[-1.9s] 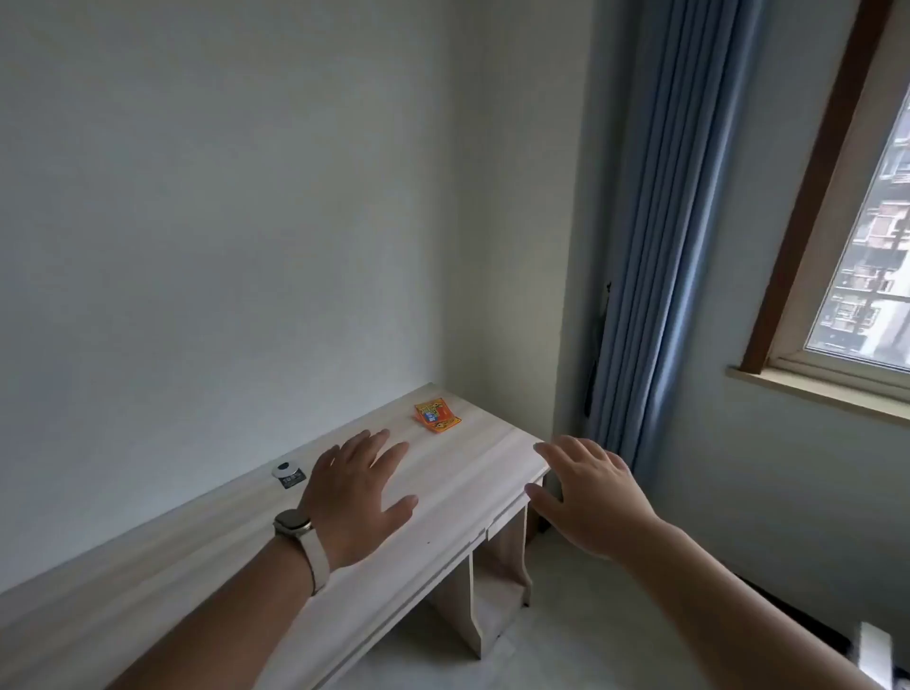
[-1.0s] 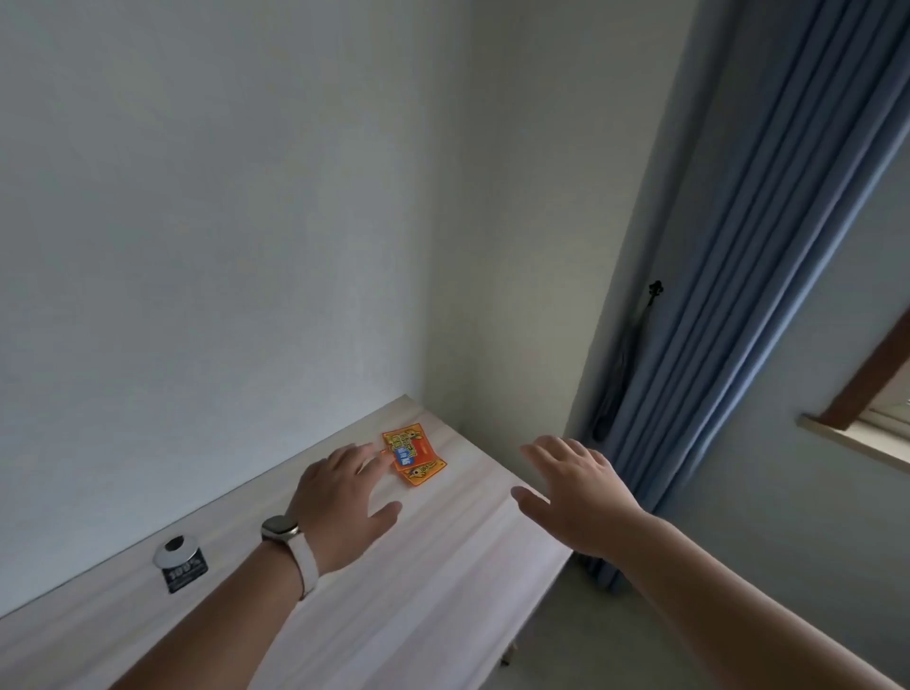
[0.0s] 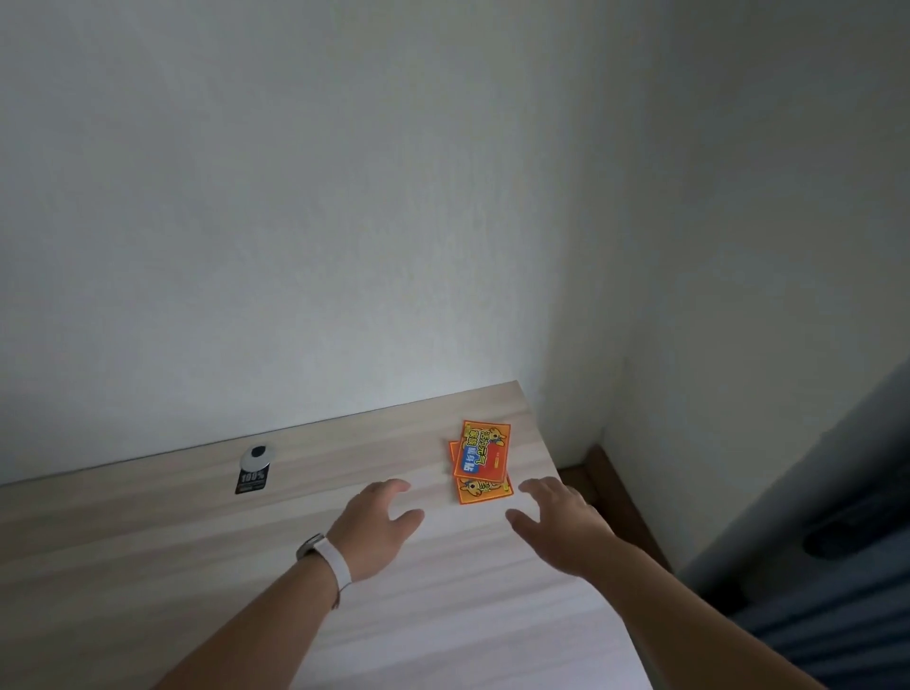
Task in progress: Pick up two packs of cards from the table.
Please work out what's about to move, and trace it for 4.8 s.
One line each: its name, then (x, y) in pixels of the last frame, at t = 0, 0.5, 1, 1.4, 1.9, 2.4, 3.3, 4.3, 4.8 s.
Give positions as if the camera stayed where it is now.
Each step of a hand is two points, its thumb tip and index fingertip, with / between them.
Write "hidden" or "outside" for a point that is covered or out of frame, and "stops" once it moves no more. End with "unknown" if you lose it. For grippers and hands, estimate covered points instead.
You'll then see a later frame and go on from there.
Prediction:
orange card pack: (483, 451) (483, 451) (482, 449) (482, 456) (477, 451) (466, 444) (433, 468) (430, 459) (420, 458)
orange card pack: (482, 488) (482, 488) (482, 488) (482, 488) (482, 488) (482, 488) (477, 464) (487, 423) (484, 434)
left hand: (418, 507)/(409, 482) (448, 482)/(444, 476) (469, 454)/(452, 451) (469, 458)/(454, 447) (467, 453)/(454, 439) (462, 430)/(447, 410) (433, 451)/(426, 441) (428, 442)/(418, 434) (416, 449)/(411, 434)
right hand: (508, 507)/(520, 481) (511, 482)/(521, 474) (489, 452)/(509, 445) (483, 451)/(493, 441) (484, 446)/(477, 438) (477, 439)/(470, 423) (463, 473)/(500, 452) (493, 426)/(501, 418) (488, 443)/(490, 426)

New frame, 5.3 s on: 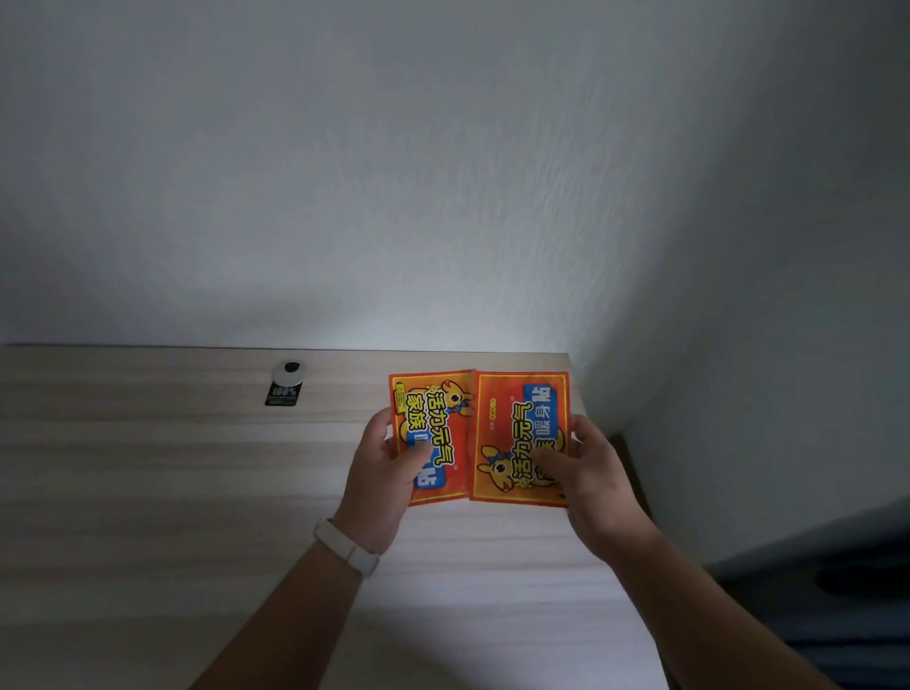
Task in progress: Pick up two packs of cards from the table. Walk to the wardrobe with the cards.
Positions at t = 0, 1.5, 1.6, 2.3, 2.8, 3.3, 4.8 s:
orange card pack: (432, 437) outside outside hidden hidden hidden hidden
orange card pack: (520, 437) outside outside hidden hidden hidden hidden
left hand: (434, 439)/(421, 413) outside outside unknown
right hand: (529, 451)/(534, 426) outside outside unknown

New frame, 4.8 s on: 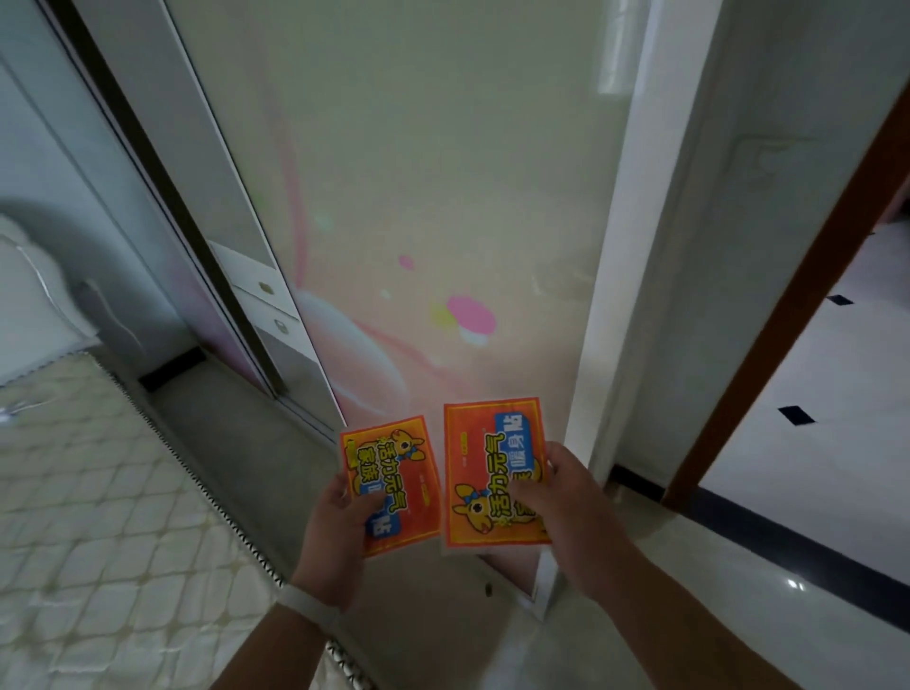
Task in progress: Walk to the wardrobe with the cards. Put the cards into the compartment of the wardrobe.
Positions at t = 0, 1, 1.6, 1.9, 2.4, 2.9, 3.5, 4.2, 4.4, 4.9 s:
orange card pack: (392, 485) (265, 395) (146, 368) (127, 361) (122, 302) (158, 264) (199, 231) (227, 210) (233, 206) (256, 201)
orange card pack: (496, 472) (329, 353) (218, 316) (202, 306) (173, 268) (207, 244) (237, 221) (258, 206) (261, 207) (271, 197)
left hand: (388, 496)/(388, 468) (262, 402)/(256, 392) (140, 375)/(130, 369) (122, 367)/(111, 362) (119, 308)/(111, 300) (154, 267)/(152, 261) (192, 232)/(197, 228) (223, 212)/(225, 205) (229, 207)/(232, 201) (254, 200)/(261, 198)
right hand: (507, 489)/(507, 461) (340, 360)/(335, 345) (229, 320)/(222, 309) (213, 310)/(205, 297) (182, 273)/(178, 264) (209, 248)/(213, 243) (238, 227)/(240, 216) (257, 213)/(260, 203) (260, 213)/(264, 204) (269, 202)/(274, 194)

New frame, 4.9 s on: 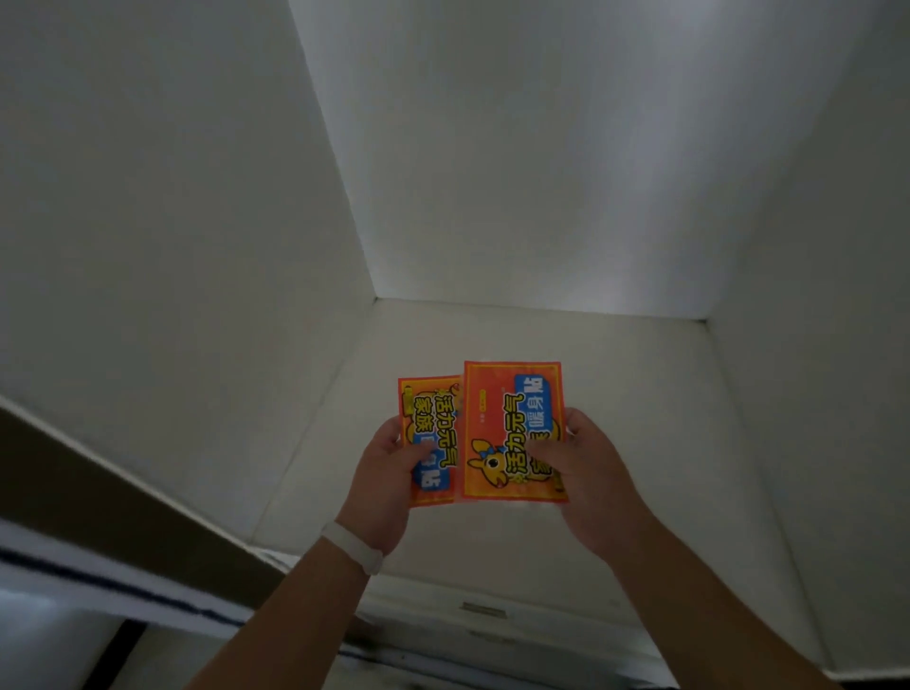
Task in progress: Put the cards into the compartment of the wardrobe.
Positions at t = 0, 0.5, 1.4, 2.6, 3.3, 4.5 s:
orange card pack: (434, 440) (384, 408) (422, 345) (416, 341) hidden hidden
orange card pack: (515, 431) (435, 403) (472, 343) (446, 331) (438, 341) (438, 340)
left hand: (432, 442)/(435, 424) (383, 391)/(405, 394) (415, 338)/(424, 339) (423, 329)/(422, 327) (422, 334)/(410, 322) (429, 353)/(416, 324)
right hand: (520, 451)/(521, 420) (442, 419)/(448, 397) (477, 354)/(482, 337) (450, 340)/(457, 329) (447, 349)/(465, 346) (441, 348)/(457, 334)

